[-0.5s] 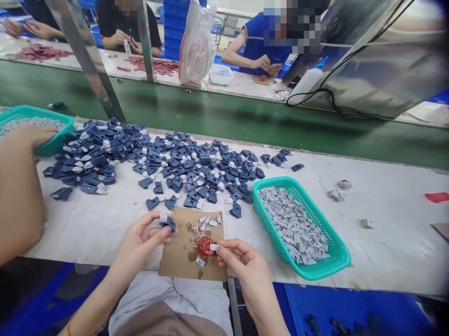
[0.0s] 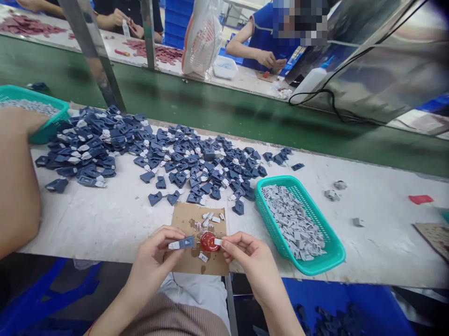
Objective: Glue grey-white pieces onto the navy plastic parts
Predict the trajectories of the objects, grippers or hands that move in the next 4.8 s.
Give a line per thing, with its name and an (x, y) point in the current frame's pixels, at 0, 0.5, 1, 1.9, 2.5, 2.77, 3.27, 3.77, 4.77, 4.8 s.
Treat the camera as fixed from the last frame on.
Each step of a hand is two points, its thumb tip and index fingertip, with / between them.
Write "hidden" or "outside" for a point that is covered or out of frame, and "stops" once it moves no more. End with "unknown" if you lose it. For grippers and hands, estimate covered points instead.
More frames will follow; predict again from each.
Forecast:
navy plastic part with white tip: (182, 243) (184, 243) (191, 232) (186, 229) (179, 231) (181, 239) (208, 316) (205, 301) (186, 92) (186, 92)
small grey-white piece: (218, 242) (215, 242) (212, 244) (196, 230) (192, 233) (197, 240) (217, 274) hidden hidden hidden
left hand: (182, 244)/(185, 242) (183, 244)/(185, 243) (192, 235)/(194, 229) (190, 233)/(192, 231) (188, 235)/(191, 233) (193, 241)/(194, 238) (206, 275)/(219, 269) (185, 252)/(196, 239) (199, 121)/(198, 118) (200, 123)/(199, 120)
right hand: (217, 238)/(219, 243) (216, 240)/(219, 246) (216, 241)/(218, 246) (197, 226)/(202, 231) (193, 225)/(199, 227) (196, 220)/(184, 221) (220, 249)/(189, 237) (296, 237)/(276, 226) unknown

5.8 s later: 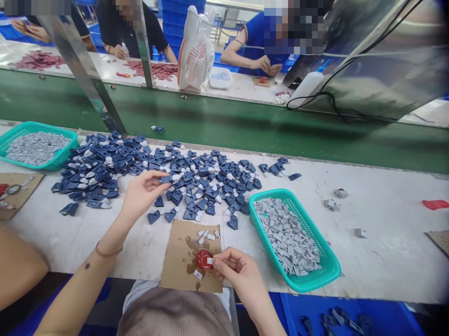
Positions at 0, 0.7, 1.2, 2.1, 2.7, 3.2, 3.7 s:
navy plastic part with white tip: (170, 178) (177, 236) (175, 243) (178, 249) (172, 253) (174, 250) (187, 256)
small grey-white piece: (210, 260) (207, 263) (206, 265) (205, 259) (189, 255) (187, 253) (199, 264)
left hand: (171, 183)/(170, 177) (183, 244)/(180, 237) (180, 241)/(174, 243) (183, 254)/(183, 250) (183, 257)/(185, 253) (183, 256)/(184, 252) (196, 263)/(197, 259)
right hand: (210, 256)/(215, 265) (207, 257)/(212, 268) (207, 259)/(211, 268) (206, 256)/(212, 264) (190, 251)/(196, 259) (187, 248)/(196, 254) (199, 244)/(189, 241)

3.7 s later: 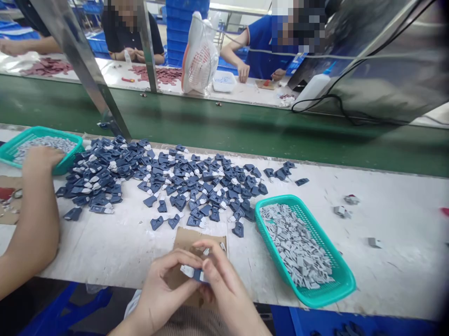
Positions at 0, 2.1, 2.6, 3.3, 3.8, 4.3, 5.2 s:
navy plastic part with white tip: (193, 273) (154, 113) stops
navy plastic part with white tip: hidden (187, 146) (189, 165) (185, 304) (173, 276) (177, 272) (182, 269)
small grey-white piece: hidden hidden hidden (204, 303) (211, 278) stops
left hand: (200, 274)/(202, 270) (194, 149)/(193, 145) (197, 161)/(198, 168) (208, 309)/(208, 312) (179, 278)/(182, 277) (181, 276)/(176, 268) (185, 273)/(181, 267)

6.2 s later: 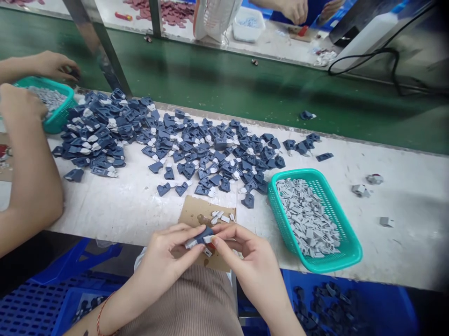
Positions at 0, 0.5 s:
right hand: (213, 237)/(215, 246) (216, 231)/(219, 232)

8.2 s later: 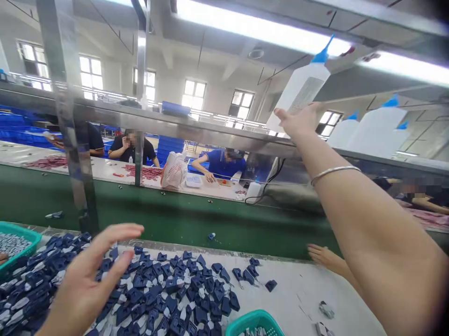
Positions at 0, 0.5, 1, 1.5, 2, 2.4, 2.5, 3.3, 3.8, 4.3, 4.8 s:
navy plastic part with white tip: (211, 236) (211, 236) (211, 236) (193, 234) (167, 288) outside outside outside outside outside outside

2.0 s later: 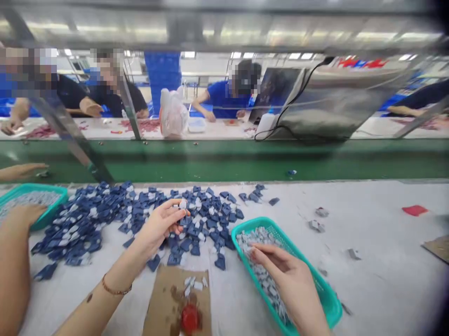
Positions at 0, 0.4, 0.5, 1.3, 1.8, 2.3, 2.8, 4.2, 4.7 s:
navy plastic part with white tip: (180, 206) (144, 310) (145, 312) (155, 315) (158, 327) (158, 328) (161, 324) (171, 263) (163, 174)
small grey-white piece: (248, 249) (195, 321) (192, 321) (183, 321) (162, 328) (164, 325) (167, 322) hidden hidden
left hand: (188, 209)/(185, 205) (148, 309)/(147, 300) (149, 313)/(148, 306) (155, 317)/(151, 314) (159, 333)/(152, 328) (157, 331)/(155, 327) (164, 326)/(159, 324) (169, 264)/(173, 259) (166, 174)/(163, 173)
right hand: (251, 247)/(248, 247) (196, 315)/(200, 323) (192, 316)/(197, 324) (183, 313)/(189, 320) (164, 319)/(170, 328) (164, 315)/(170, 323) (167, 308)/(174, 315) (251, 248)/(243, 247) (250, 240)/(245, 240)

